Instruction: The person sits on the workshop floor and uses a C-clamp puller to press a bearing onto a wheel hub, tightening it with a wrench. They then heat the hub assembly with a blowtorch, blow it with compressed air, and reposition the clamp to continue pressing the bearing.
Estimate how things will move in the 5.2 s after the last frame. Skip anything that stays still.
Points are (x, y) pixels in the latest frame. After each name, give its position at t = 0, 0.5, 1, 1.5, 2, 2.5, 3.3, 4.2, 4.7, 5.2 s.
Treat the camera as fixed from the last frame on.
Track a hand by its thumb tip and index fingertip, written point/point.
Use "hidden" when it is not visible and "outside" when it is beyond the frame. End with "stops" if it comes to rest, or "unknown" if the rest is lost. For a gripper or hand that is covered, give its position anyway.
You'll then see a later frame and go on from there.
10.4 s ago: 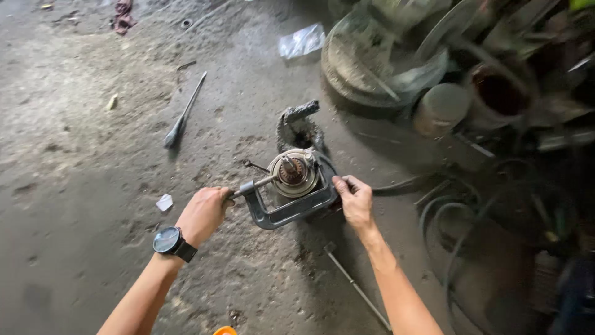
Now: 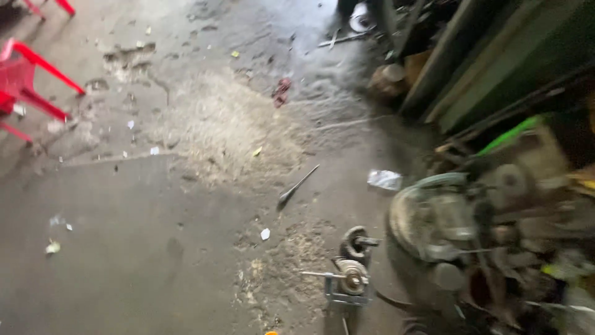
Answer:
gray C-clamp puller: (346, 298) (346, 298) (329, 298) (325, 292) (326, 293) (328, 294) (330, 302) stops
silver wrench: hidden (376, 334) (381, 315) (364, 279) (361, 269) (355, 293) (366, 282) (360, 274) (364, 288) (347, 305)

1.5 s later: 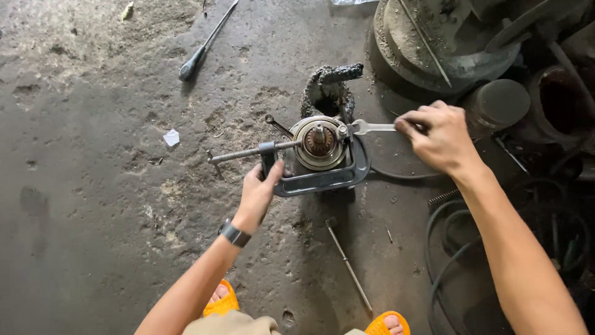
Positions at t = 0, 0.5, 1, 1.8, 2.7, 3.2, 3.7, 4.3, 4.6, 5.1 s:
gray C-clamp puller: (316, 182) (319, 184) (322, 183) (329, 195) stops
silver wrench: (390, 128) (378, 118) (375, 164) (394, 136) (378, 122) (393, 148) (362, 190) (394, 159) (393, 159) (374, 184)
left hand: (279, 165)/(282, 167) (275, 150)/(287, 159) (282, 145)/(287, 160) (293, 152)/(295, 165) (290, 153)/(292, 163) (288, 151)/(289, 164) (287, 151)/(289, 163) (287, 153)/(293, 158) (287, 151)/(290, 163) (288, 152)/(290, 165)
right hand: (400, 125)/(400, 122) (380, 115)/(381, 111) (383, 170)/(382, 178) (400, 135)/(401, 131) (376, 127)/(377, 110) (402, 154)/(418, 154) (368, 213)/(360, 215) (412, 164)/(408, 156) (405, 165)/(405, 162) (380, 191)/(377, 208)

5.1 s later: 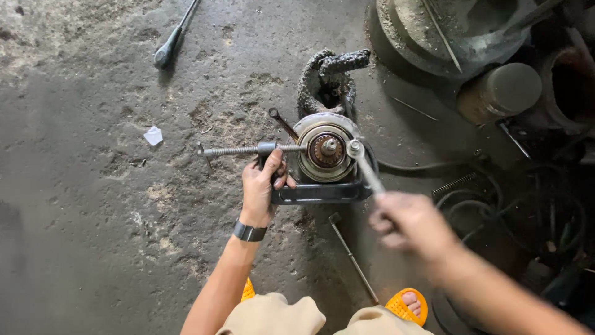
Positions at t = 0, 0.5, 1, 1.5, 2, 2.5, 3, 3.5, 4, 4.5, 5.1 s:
silver wrench: (375, 184) (396, 211) (418, 166) (421, 157) (400, 158) (388, 171) (346, 190) (406, 180) (395, 166) (383, 178) (396, 198)
left hand: (277, 153)/(281, 166) (278, 153)/(280, 165) (279, 155)/(291, 148) (281, 155)/(289, 148) (283, 156)/(292, 150) (284, 155)/(291, 151) (283, 156)/(285, 162) (279, 156)/(285, 155) (282, 155)/(288, 156) (278, 151)/(279, 162) (279, 155)/(285, 156)
right hand: (382, 193)/(379, 211) (399, 231)/(391, 221) (430, 175)/(427, 167) (432, 163)/(430, 155) (420, 162)/(415, 155) (399, 182)/(398, 189) (338, 201)/(325, 226) (421, 195)/(413, 196) (414, 173)/(408, 177) (385, 193)/(384, 210) (399, 217)/(389, 217)

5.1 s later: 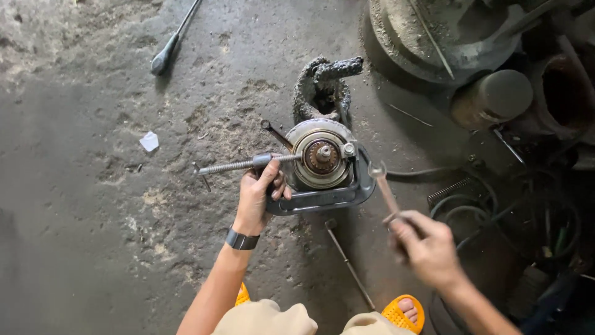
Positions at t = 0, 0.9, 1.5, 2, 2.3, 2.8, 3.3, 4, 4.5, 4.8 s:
gray C-clamp puller: (320, 200) (318, 200) (319, 198) (319, 200) (319, 198) (316, 198) (319, 201) (291, 172) (294, 165) (292, 171)
silver wrench: (391, 204) (342, 189) (408, 196) (383, 177) (377, 183) (342, 194) (414, 195) (405, 196) (351, 262) (355, 259)
metal hub assembly with bearing and shaft: (321, 155) (321, 155) (321, 155) (321, 155) (321, 155) (321, 155) (321, 155) (326, 140) (336, 143) (330, 146)
left hand: (275, 162)/(280, 162) (274, 160)/(275, 170) (274, 161)/(280, 164) (274, 161)/(280, 162) (273, 159)/(275, 171) (272, 160)/(274, 170) (272, 161)/(278, 164) (290, 114)/(280, 126) (301, 114)/(283, 123) (296, 113)/(280, 125)
right hand: (394, 223)/(384, 223) (342, 200)/(329, 223) (422, 210)/(407, 210) (399, 184)/(388, 190) (381, 195)/(373, 211) (333, 211)/(323, 230) (422, 211)/(409, 205) (411, 209)/(401, 208) (365, 256)/(361, 253) (364, 259)/(359, 255)

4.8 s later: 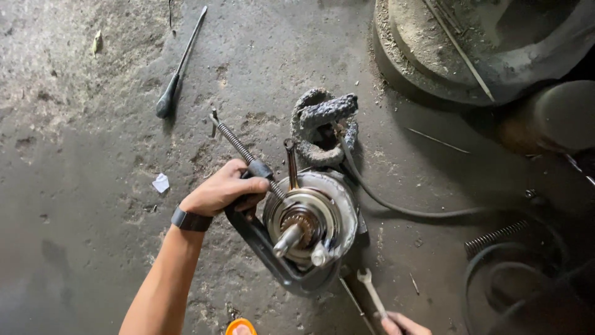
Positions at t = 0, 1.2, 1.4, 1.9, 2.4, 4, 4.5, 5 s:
gray C-clamp puller: (265, 250) (297, 254) (300, 252) (297, 254) (296, 254) (248, 250) (251, 238) (249, 245)
silver wrench: (380, 308) (396, 235) (376, 231) (369, 196) (376, 205) (367, 322) (375, 315) (382, 309)
metal hub assembly with bearing and shaft: (303, 223) (300, 206) (302, 206) (302, 206) (302, 206) (292, 229) (295, 229) (292, 224)
left hand: (267, 184)/(254, 196) (246, 208)/(256, 214) (248, 207)/(258, 213) (245, 209)/(254, 221) (245, 208)/(254, 218) (265, 191)/(252, 198) (267, 192)/(265, 185) (253, 182)/(250, 189)
right hand: (390, 310)/(386, 304) (409, 246)/(409, 238) (395, 239)/(394, 228) (379, 194)/(384, 185) (388, 218)/(402, 213) (375, 334)/(374, 323) unknown

